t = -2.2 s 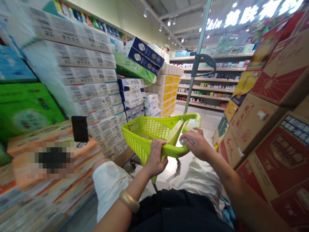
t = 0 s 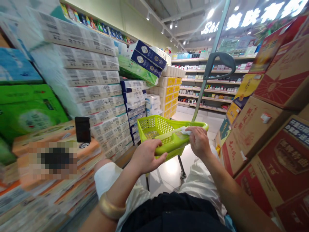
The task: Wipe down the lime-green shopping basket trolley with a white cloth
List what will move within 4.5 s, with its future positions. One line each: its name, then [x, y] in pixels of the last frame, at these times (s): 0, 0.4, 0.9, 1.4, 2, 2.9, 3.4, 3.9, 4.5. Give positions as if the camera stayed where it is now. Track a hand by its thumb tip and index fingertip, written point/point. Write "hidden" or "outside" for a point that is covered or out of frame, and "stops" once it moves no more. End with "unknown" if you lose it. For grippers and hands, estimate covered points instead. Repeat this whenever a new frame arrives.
white cloth: [185, 131] [177, 133] [175, 133] [177, 134] [174, 133] [170, 134] [169, 135] [170, 134] [172, 134]
left hand: [166, 153]/[162, 149] [170, 148]/[164, 143] [169, 148]/[164, 144] stops
right hand: [190, 134]/[184, 132] [180, 137]/[175, 131] [177, 135]/[173, 131] [180, 135]/[175, 130] [176, 135]/[172, 129] [170, 136]/[166, 134] [171, 136]/[166, 134] [174, 135]/[169, 133] [174, 135]/[169, 132]

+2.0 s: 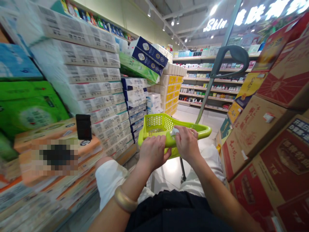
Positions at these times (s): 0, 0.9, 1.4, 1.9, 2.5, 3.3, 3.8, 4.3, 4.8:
right hand: [178, 133]/[173, 128] [172, 134]/[167, 132] [172, 134]/[167, 132] [175, 133]/[170, 131] [175, 133]/[170, 131] [175, 134]/[170, 130] [177, 135]/[171, 131] [179, 133]/[173, 129] [180, 132]/[175, 129]

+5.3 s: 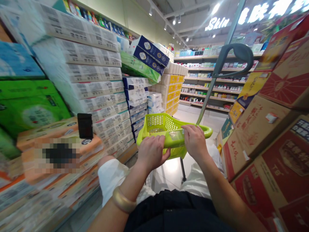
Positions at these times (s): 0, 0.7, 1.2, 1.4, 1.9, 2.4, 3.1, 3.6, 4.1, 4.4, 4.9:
lime-green shopping basket trolley: [168, 133] [167, 132] [166, 132] [167, 132] [166, 133] [166, 135] [161, 134] stops
white cloth: [183, 131] [177, 132] [172, 133] [175, 132] [175, 132] [179, 132] [173, 134] [174, 134] [182, 136] [175, 133] [178, 134]
left hand: [169, 148]/[163, 144] [169, 148]/[163, 144] [166, 148]/[161, 143] [165, 148]/[160, 143] [163, 147]/[158, 142] [159, 142]/[156, 123] [167, 146]/[169, 131] stops
right hand: [183, 131]/[178, 128] [173, 135]/[167, 132] [176, 133]/[171, 130] [178, 132]/[172, 130] [179, 132]/[174, 129] [180, 134]/[176, 130] [177, 136]/[173, 133] [176, 136]/[172, 133] [185, 135]/[181, 134] [177, 134]/[173, 133] [180, 133]/[177, 133]

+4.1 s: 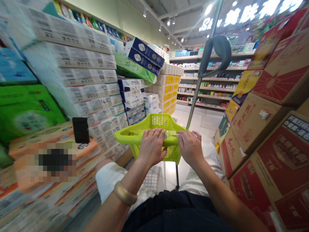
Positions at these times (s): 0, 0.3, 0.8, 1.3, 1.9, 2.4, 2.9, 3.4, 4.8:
white cloth: [179, 136] [172, 134] [175, 134] [182, 135] [184, 136] [181, 137] [174, 141] [177, 140] [167, 123]
left hand: [166, 147]/[167, 132] [167, 146]/[168, 131] [166, 146]/[167, 131] [168, 147]/[168, 131] [165, 148]/[167, 132] [160, 147]/[162, 131] [151, 136]/[152, 131] [179, 150]/[174, 147] [167, 143]/[160, 144]
right hand: [182, 135]/[178, 135] [174, 135]/[170, 133] [177, 134]/[174, 134] [184, 135]/[180, 135] [185, 135]/[181, 136] [183, 137]/[178, 137] [178, 141]/[171, 140] [182, 140]/[176, 138] [166, 127]/[168, 118]

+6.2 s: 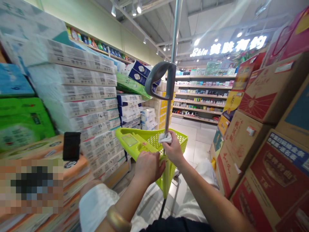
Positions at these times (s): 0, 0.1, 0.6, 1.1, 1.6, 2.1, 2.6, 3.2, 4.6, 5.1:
white cloth: [165, 138] [164, 146] [165, 136] [166, 113] [165, 105] [167, 88] [172, 66] hidden [151, 90] [185, 73]
left hand: [163, 161]/[158, 161] [163, 162]/[158, 161] [160, 156]/[160, 152] [165, 139]/[168, 139] [167, 133]/[168, 132] [169, 113]/[167, 108] [170, 107]/[168, 110] unknown
right hand: [163, 144]/[164, 135] [162, 147]/[163, 139] [163, 137]/[162, 129] [163, 118]/[162, 110] [162, 109]/[161, 103] [166, 85]/[164, 79] [166, 72]/[173, 49] [146, 95]/[130, 94] [162, 107]/[148, 106] [187, 81]/[177, 62]

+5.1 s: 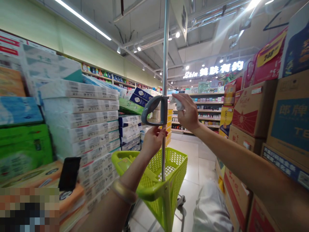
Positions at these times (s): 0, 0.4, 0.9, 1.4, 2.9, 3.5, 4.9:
white cloth: [176, 102] [168, 117] [163, 150] [162, 178] [151, 182] [156, 186] [150, 184]
left hand: [166, 129]/[166, 129] [167, 129]/[166, 128] [155, 147]/[152, 140] [158, 174]/[157, 157] [153, 183]/[143, 167] [150, 185]/[146, 172] [145, 182]/[145, 172]
right hand: [179, 107]/[169, 96] [167, 122]/[161, 108] [161, 154]/[157, 142] [162, 184]/[157, 169] [152, 194]/[146, 179] [151, 184]/[153, 167] [148, 189]/[145, 177]

